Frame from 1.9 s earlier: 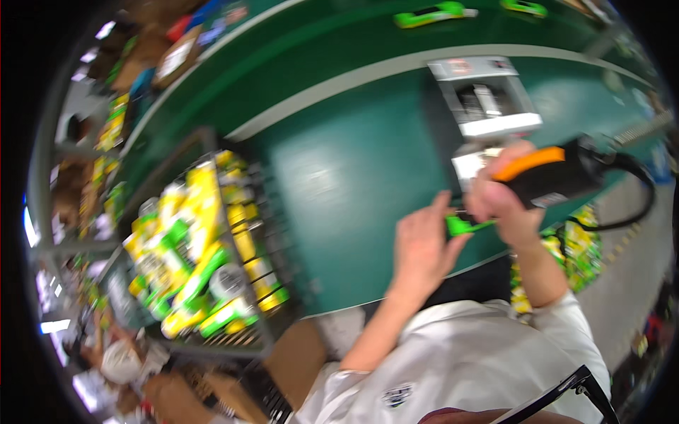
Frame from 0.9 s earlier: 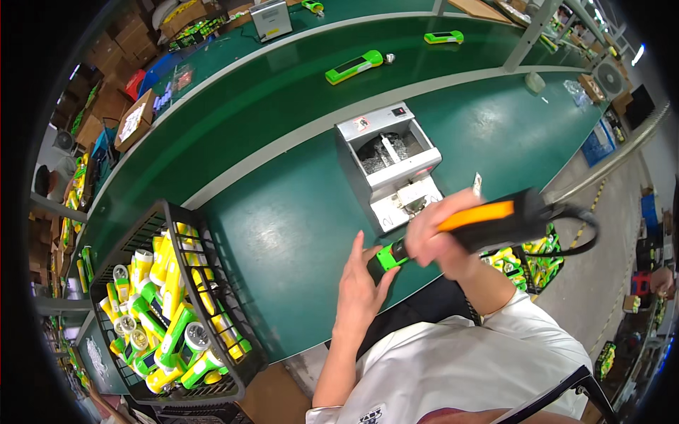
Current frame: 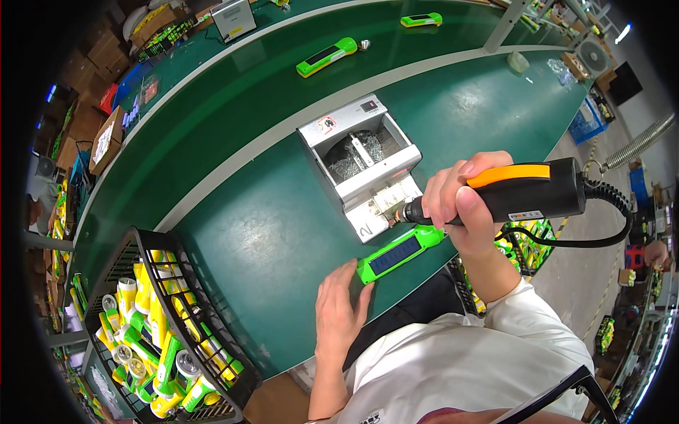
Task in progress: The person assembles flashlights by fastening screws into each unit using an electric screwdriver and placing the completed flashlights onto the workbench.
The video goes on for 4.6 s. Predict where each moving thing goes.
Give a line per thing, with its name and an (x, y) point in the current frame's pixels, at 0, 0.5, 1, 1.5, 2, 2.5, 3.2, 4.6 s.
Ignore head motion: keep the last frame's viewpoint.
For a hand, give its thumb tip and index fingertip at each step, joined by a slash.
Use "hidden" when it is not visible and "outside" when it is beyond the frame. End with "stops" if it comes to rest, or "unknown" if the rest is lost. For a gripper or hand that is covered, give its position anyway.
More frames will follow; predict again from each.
black and orange electric screwdriver: (509, 194) (443, 129) (459, 231) (451, 242) (437, 257) (428, 250) (526, 186) (448, 174)
green solar flashlight with loose reflector: (398, 252) (403, 245) (383, 255) (383, 256) (380, 258) (381, 253) (368, 266) (385, 259)
left hand: (368, 285)/(353, 263) (373, 279)/(363, 265) (376, 277)/(367, 262) (376, 276)/(368, 261) (380, 279)/(374, 263) (380, 271)/(369, 253) (361, 290)/(348, 269) (390, 272)/(379, 256)
right hand: (461, 191)/(469, 166) (387, 150)/(394, 138) (390, 253)/(401, 229) (391, 260)/(401, 239) (377, 282)/(391, 255) (380, 269)/(390, 255) (489, 177)/(492, 156) (385, 209)/(394, 189)

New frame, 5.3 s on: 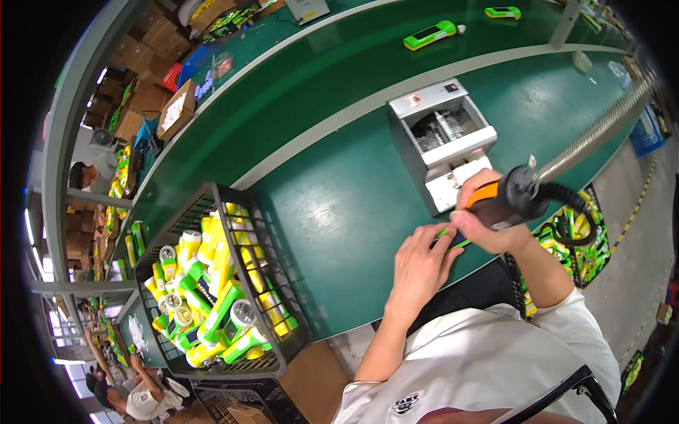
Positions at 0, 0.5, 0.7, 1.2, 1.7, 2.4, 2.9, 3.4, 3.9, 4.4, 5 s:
black and orange electric screwdriver: (501, 201) (565, 201) (583, 176) (527, 121) (550, 169) (545, 192) (574, 208) (579, 216) (569, 221) (556, 218) (522, 224)
right hand: (454, 216)/(464, 198) (517, 201)/(530, 182) (545, 168)/(552, 148) (466, 142)/(476, 126) (495, 186)/(503, 164) (492, 203)/(503, 181) (521, 215)/(534, 190) (526, 219)/(540, 193) (512, 225)/(527, 198) (498, 221)/(510, 197) (481, 237)/(490, 217)

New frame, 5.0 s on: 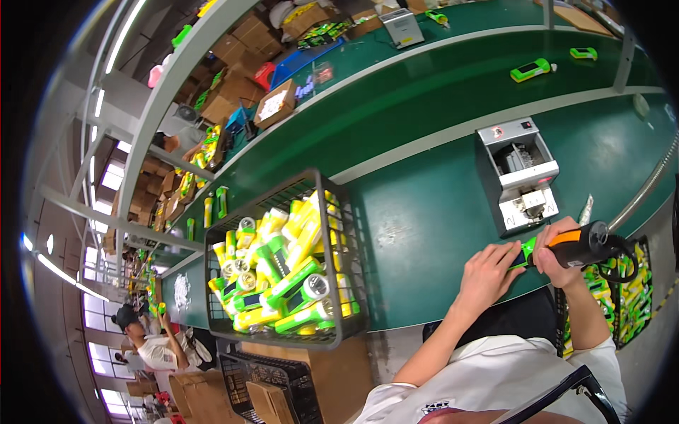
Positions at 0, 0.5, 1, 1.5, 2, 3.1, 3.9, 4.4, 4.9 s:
black and orange electric screwdriver: (573, 247) (550, 237) (633, 227) (632, 199) (618, 207) (609, 184) (587, 161) (552, 208) (543, 213)
green solar flashlight with loose reflector: (518, 258) (513, 265) (447, 142) (437, 76) (464, 87) stops
green solar flashlight with white rim: hidden hidden hidden hidden hidden (516, 264) (517, 257) (500, 262) (498, 263)
left hand: (522, 269)/(519, 245) (508, 272)/(509, 252) (423, 169)/(413, 145) (430, 103)/(423, 80) (298, 261)/(284, 248) (501, 271)/(502, 256) (494, 277)/(489, 246) (499, 276)/(468, 230) (502, 279)/(467, 229)
right hand: (538, 254)/(548, 238) (518, 248)/(525, 242) (608, 226)/(617, 212) (612, 198)/(615, 185) (592, 205)/(598, 191) (577, 177)/(580, 161) (550, 176)/(553, 163) (500, 224)/(510, 203) (494, 229)/(503, 210)

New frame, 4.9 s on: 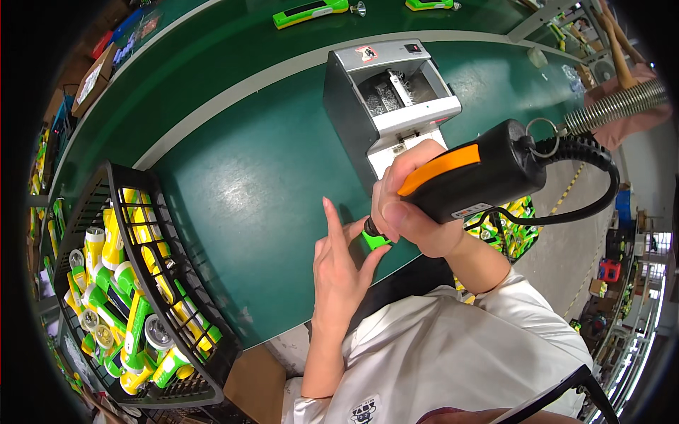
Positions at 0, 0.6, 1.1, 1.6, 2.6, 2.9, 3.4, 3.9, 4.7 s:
black and orange electric screwdriver: (462, 180) (430, 215) (569, 179) (555, 165) (558, 161) (564, 158) (558, 152) (489, 67) (502, 217)
green solar flashlight with white rim: (378, 235) (373, 236) (410, 216) (407, 213) (407, 214) (408, 214) (407, 215) (405, 214) (390, 222)
left hand: (384, 250)/(325, 200) (380, 244)/(316, 197) (382, 244)/(343, 199) (375, 243)/(355, 203) (374, 243)/(358, 205) (376, 245)/(359, 210) (375, 244)/(359, 208) (373, 244)/(356, 207) (376, 244)/(372, 220)
right hand: (378, 207)/(391, 176) (361, 239)/(371, 219) (533, 165)/(536, 143) (506, 149)/(510, 129) (512, 150)/(516, 126) (516, 149)/(521, 124) (509, 143)/(515, 120) (434, 101)/(437, 83) (428, 237)/(433, 206)

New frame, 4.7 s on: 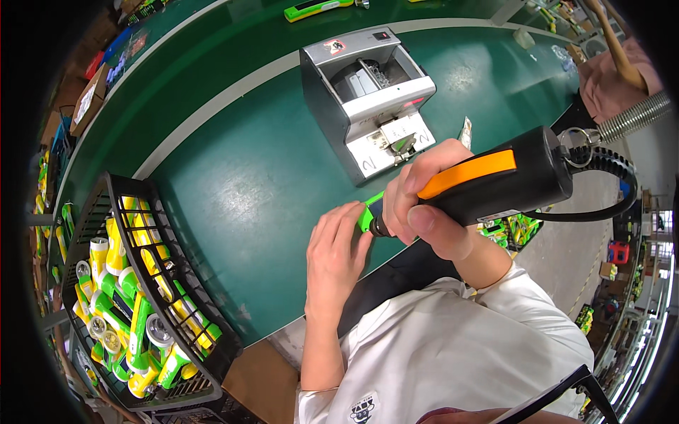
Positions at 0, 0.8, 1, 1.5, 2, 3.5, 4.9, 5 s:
black and orange electric screwdriver: (483, 185) (410, 215) (406, 197) (476, 205) (547, 130) (490, 114) (477, 162) (537, 148)
green solar flashlight with white rim: (379, 209) (403, 196) (409, 193) (374, 210) (374, 207) stops
left hand: (368, 233)/(360, 208) (364, 234)/(360, 212) (363, 230)/(356, 207) (367, 229)/(357, 198) (370, 233)/(361, 203) (383, 217)/(374, 198) (378, 221)/(368, 201) (379, 219)/(370, 196)
right hand: (405, 214)/(407, 180) (357, 244)/(359, 221) (354, 245)/(356, 219) (404, 234)/(422, 201) (501, 119)/(507, 100) (416, 135)/(428, 109) (416, 175)/(426, 149) (471, 147)/(482, 123)

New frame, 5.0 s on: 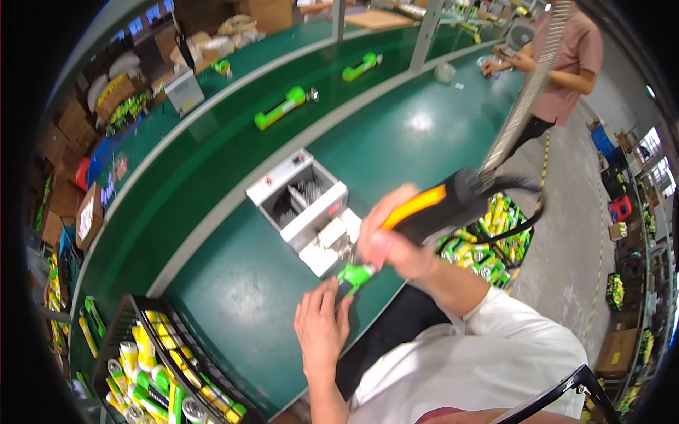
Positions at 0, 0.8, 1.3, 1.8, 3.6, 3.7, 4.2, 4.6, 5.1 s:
black and orange electric screwdriver: (430, 214) (398, 188) (402, 194) (406, 221) (504, 185) (480, 174) (463, 174) (455, 182) (465, 182)
green solar flashlight with white rim: (343, 288) (348, 289) (348, 282) hidden (260, 112) (242, 133) stops
right hand: (371, 240)/(375, 217) (340, 214)/(347, 189) (346, 232)/(353, 208) (353, 254)/(357, 232) (465, 193)/(470, 181) (453, 179)/(457, 171) (437, 180)/(438, 167) (431, 191)/(422, 174) (440, 193)/(432, 178)

